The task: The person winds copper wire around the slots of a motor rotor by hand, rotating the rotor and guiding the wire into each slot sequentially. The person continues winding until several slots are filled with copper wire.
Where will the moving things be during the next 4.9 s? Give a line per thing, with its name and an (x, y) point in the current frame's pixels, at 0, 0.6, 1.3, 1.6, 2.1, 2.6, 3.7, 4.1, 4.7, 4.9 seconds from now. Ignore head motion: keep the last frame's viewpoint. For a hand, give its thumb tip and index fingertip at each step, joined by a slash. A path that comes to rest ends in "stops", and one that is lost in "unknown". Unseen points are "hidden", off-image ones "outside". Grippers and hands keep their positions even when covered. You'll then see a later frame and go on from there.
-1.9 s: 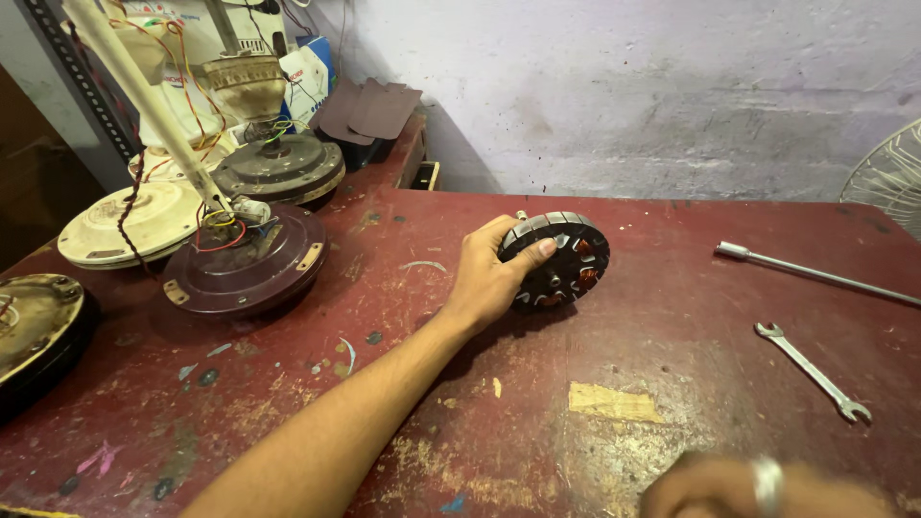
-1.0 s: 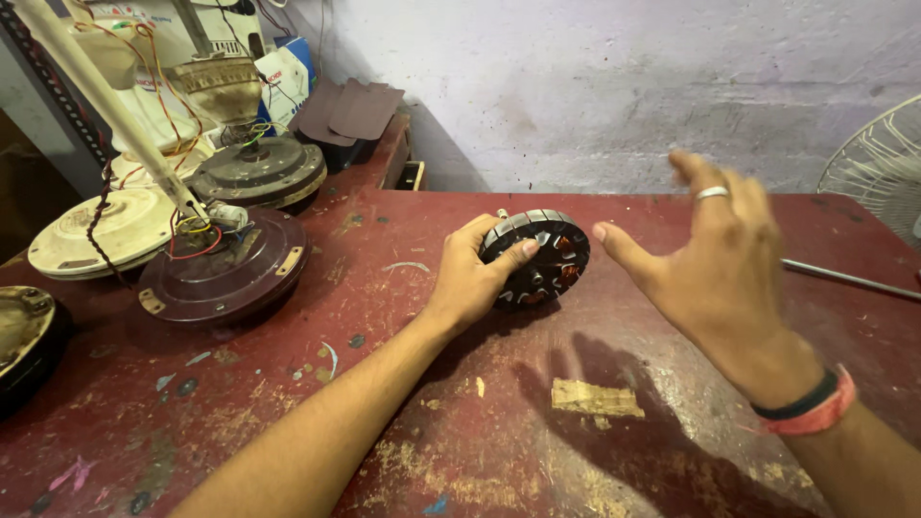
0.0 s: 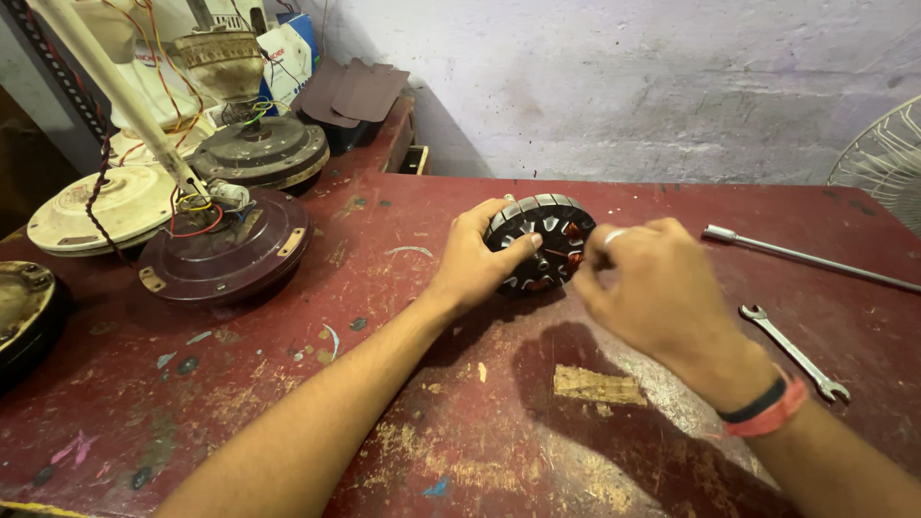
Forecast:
thin copper wire: (564, 256) hidden hidden (583, 217) (597, 230) (559, 226) (567, 229) (562, 230) (608, 311) (586, 219)
left hand: (536, 238)/(528, 218) (540, 243)/(530, 219) (550, 253)/(555, 197) (546, 246)/(554, 194) (544, 244)/(545, 195) (523, 249)/(549, 188) (511, 253)/(544, 190) (511, 250)/(539, 186) (522, 255)/(553, 183) (534, 235)/(551, 187)
right hand: (585, 267)/(594, 270) (596, 203)/(601, 199) (595, 216)/(576, 194) (586, 223)/(586, 200) (606, 232)/(602, 221) (583, 235)/(563, 216) (568, 235)/(577, 219) (561, 233)/(569, 222) (602, 209)/(620, 209) (588, 221)/(596, 213)

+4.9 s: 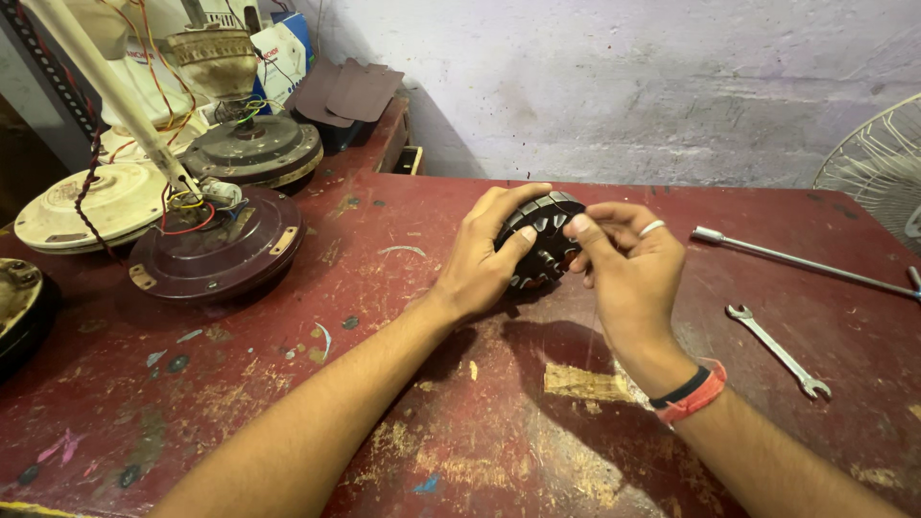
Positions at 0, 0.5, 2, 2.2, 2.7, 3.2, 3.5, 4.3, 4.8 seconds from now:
thin copper wire: (578, 219) (560, 224) (555, 222) (550, 225) (538, 237) (544, 257) (544, 276) (540, 308) (519, 309)
left hand: (527, 234)/(544, 187) (513, 228)/(529, 184) (518, 242)/(541, 183) (519, 246)/(545, 186) (517, 231)/(531, 202) (517, 231)/(523, 204) (520, 231)/(521, 208) (542, 234)/(530, 213) (531, 234)/(529, 215)
right hand: (580, 221)/(588, 213) (569, 227)/(556, 222) (569, 231)/(557, 222) (562, 232)/(552, 221) (544, 245)/(539, 227) (550, 257)/(544, 252) (551, 277)/(547, 277) (548, 312)/(546, 306) (520, 409)/(517, 412)

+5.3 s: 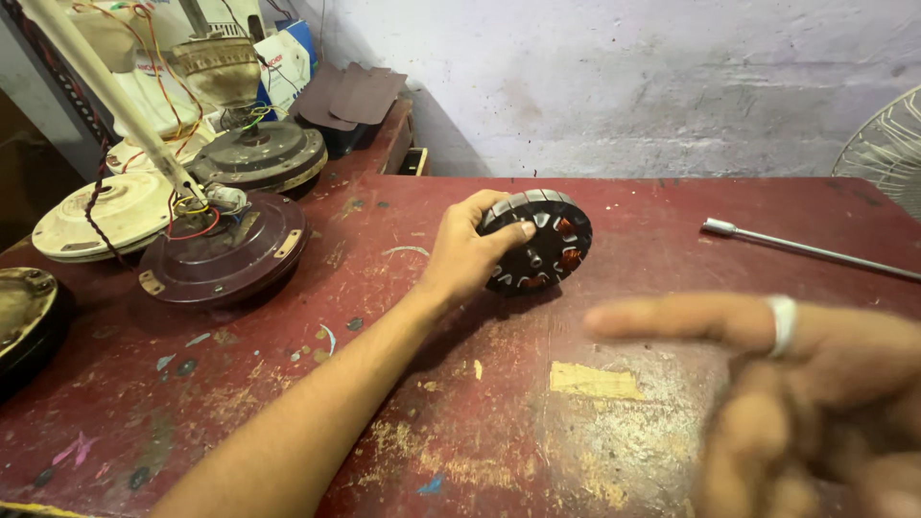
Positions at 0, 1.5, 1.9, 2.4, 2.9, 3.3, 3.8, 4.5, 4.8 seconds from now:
round slotted motor rotor with shaft: (535, 240) (540, 240) (539, 236) (535, 240) (580, 293) (577, 282) (558, 276) (567, 282) (567, 276)
thin copper wire: hidden (506, 287) (516, 298) (591, 257) (656, 222) (596, 348) (591, 283) (588, 263) (655, 233)
left hand: (527, 228)/(525, 214) (517, 220)/(529, 214) (515, 213)/(526, 211) (518, 220)/(526, 206) (566, 310)/(594, 278) (543, 320)/(601, 293) (492, 203)/(503, 186) (537, 258)/(553, 241) (491, 211)/(497, 207)
right hand: (795, 424)/(632, 322) (523, 305)/(507, 281) (498, 437)/(485, 435) (579, 403)/(532, 385) (666, 216)/(664, 218) (612, 342)/(606, 347) (600, 277)/(592, 282) (607, 263)/(600, 263) (670, 220)/(672, 222)

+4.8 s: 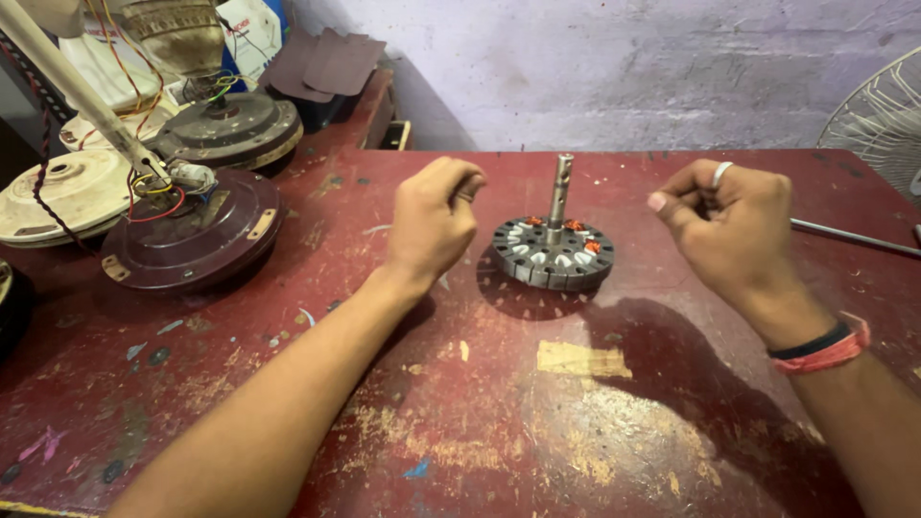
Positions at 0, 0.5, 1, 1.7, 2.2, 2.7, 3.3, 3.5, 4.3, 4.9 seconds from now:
thin copper wire: (642, 204) hidden hidden (583, 236) (571, 270) (545, 307) (571, 241) (585, 220) (585, 240) (575, 227)
left hand: (474, 184)/(480, 179) (553, 235)/(540, 164) (557, 235)/(555, 185) (553, 232)/(553, 196) (544, 233)/(552, 189) (538, 228)/(552, 184) (565, 228)/(559, 227) (548, 210)/(549, 211) (528, 207)/(530, 199) (541, 219)/(541, 213)
right hand: (657, 191)/(659, 193) (630, 228)/(637, 236) (641, 206)/(632, 218) (593, 233)/(591, 227) (582, 272)/(572, 263) (596, 234)/(593, 239) (580, 249)/(575, 234) (601, 218)/(590, 207) (611, 238)/(609, 244) (586, 228)/(589, 220)

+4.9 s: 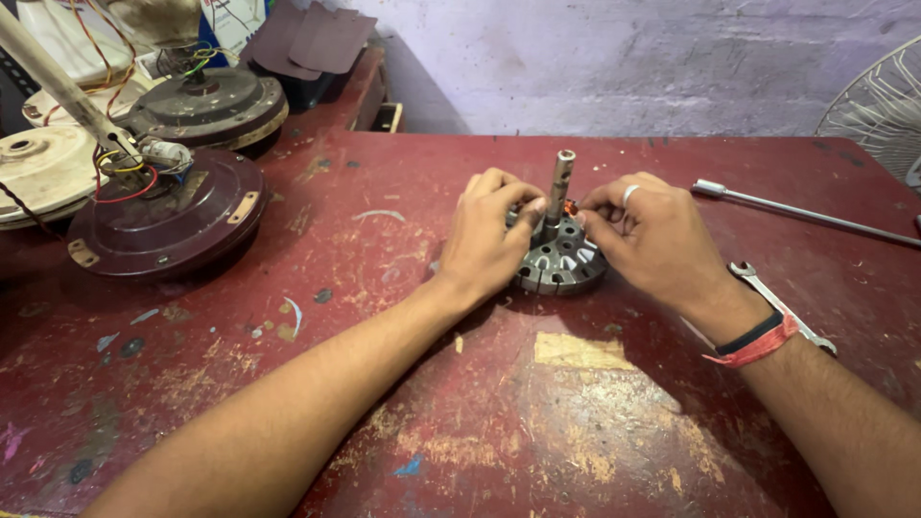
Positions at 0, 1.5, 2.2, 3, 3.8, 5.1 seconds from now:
thin copper wire: (576, 214) (570, 206) (569, 210) (563, 247) (541, 298) (552, 205)
left hand: (540, 205)/(540, 199) (540, 193)/(551, 201) (557, 215)/(554, 208) (552, 210)/(550, 206) (551, 200)/(553, 207) (548, 212)/(546, 209)
right hand: (587, 216)/(590, 208) (575, 209)/(572, 207) (576, 211)/(568, 211) (573, 244)/(559, 240) (559, 221)/(563, 208) (564, 215)/(558, 208)

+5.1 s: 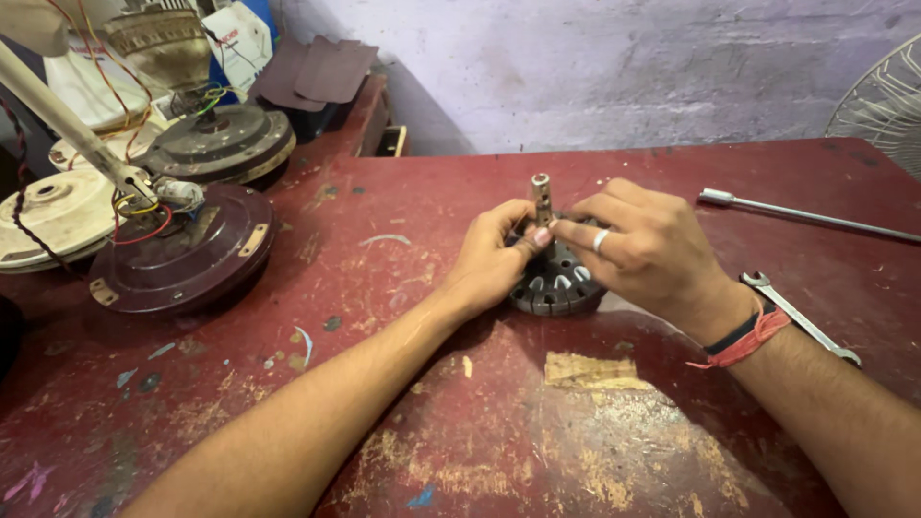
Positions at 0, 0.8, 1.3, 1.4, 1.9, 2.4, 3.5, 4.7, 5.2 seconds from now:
round slotted motor rotor with shaft: (554, 275) (559, 275) (560, 281) (563, 278) (545, 273) (558, 261) (555, 264) (553, 262) (565, 258)
thin copper wire: (551, 227) (446, 365) (431, 345) (571, 228) hidden hidden (597, 266) (603, 303) (599, 298)
left hand: (549, 232)/(547, 230) (553, 237)/(551, 227) (556, 237)/(554, 226) (556, 237)/(554, 226) (555, 239)/(550, 231) (550, 223)/(536, 228) (550, 226)/(543, 228) (554, 273)/(529, 228) (560, 294)/(575, 237)
right hand: (563, 236)/(557, 229) (599, 241)/(590, 226) (566, 245)/(576, 247) (577, 228)/(571, 240) (533, 268)/(533, 263) (890, 124)/(853, 148) (606, 264)/(602, 261) (608, 302)/(619, 313) (605, 296)/(616, 307)

